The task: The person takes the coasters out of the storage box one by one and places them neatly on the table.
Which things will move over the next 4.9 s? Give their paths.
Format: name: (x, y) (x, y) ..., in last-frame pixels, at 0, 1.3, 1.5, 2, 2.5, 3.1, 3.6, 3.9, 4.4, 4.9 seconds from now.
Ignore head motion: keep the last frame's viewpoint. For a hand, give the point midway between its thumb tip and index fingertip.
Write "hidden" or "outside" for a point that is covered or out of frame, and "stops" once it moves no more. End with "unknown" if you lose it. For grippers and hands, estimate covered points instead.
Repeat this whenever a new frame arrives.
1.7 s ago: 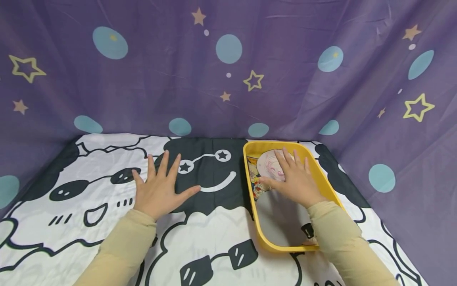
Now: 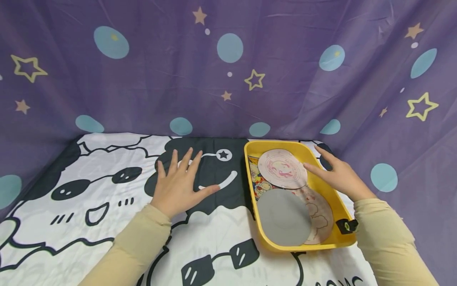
left hand: (205, 169) (219, 168) (221, 170) (225, 171) unknown
right hand: (305, 155) (320, 166) (319, 167) (322, 170) (324, 173) (320, 178) stops

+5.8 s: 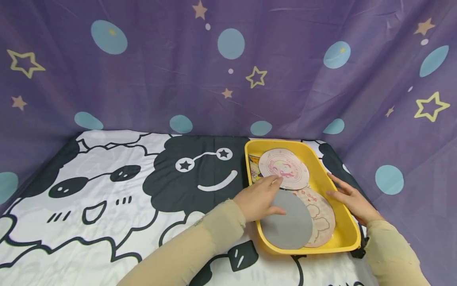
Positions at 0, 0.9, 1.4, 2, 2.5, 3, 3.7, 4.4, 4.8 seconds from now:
plain gray round coaster: (285, 219) (285, 219) (285, 219) (286, 219) (287, 219) (287, 221) (288, 222) (295, 219) (299, 212)
left hand: (279, 195) (278, 197) (275, 204) (275, 205) (276, 197) (273, 202) (275, 203) (280, 198) (280, 194)

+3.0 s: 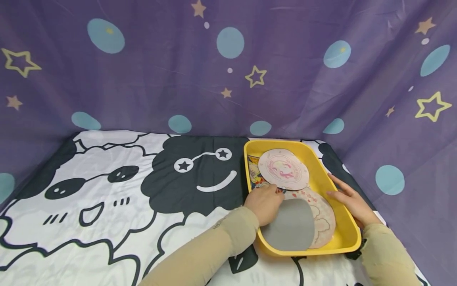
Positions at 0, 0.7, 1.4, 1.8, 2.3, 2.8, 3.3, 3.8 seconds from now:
plain gray round coaster: (287, 222) (288, 224) (296, 221) (299, 214) (300, 206) (299, 200) (299, 195) (284, 176)
left hand: (273, 203) (275, 204) (279, 199) (280, 195) (277, 189) (274, 184) (273, 180) (259, 169)

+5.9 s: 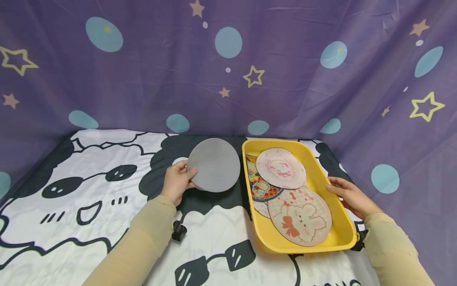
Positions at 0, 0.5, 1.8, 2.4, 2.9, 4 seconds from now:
plain gray round coaster: (214, 165) (212, 169) (215, 178) stops
left hand: (192, 166) (191, 169) (195, 172) (189, 172) (196, 166) (220, 155)

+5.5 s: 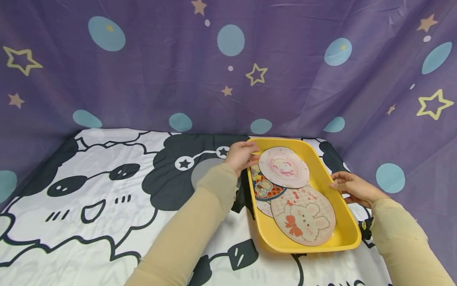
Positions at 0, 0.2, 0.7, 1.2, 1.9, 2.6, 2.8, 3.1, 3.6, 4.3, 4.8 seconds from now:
left hand: (252, 145) (253, 145) (254, 145) (257, 144) (258, 144) (261, 153) (260, 155) (257, 156) (261, 158) (265, 167) (265, 166)

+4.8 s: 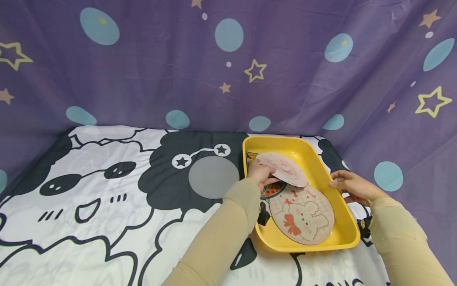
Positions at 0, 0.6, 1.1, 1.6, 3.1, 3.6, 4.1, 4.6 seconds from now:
pink cartoon girl coaster: (283, 168) (284, 169) (287, 161) (295, 152) (257, 144) (232, 146) (210, 145) (190, 143)
left hand: (264, 164) (267, 166) (271, 162) (278, 153) (232, 148) (207, 152) (186, 155) (168, 154)

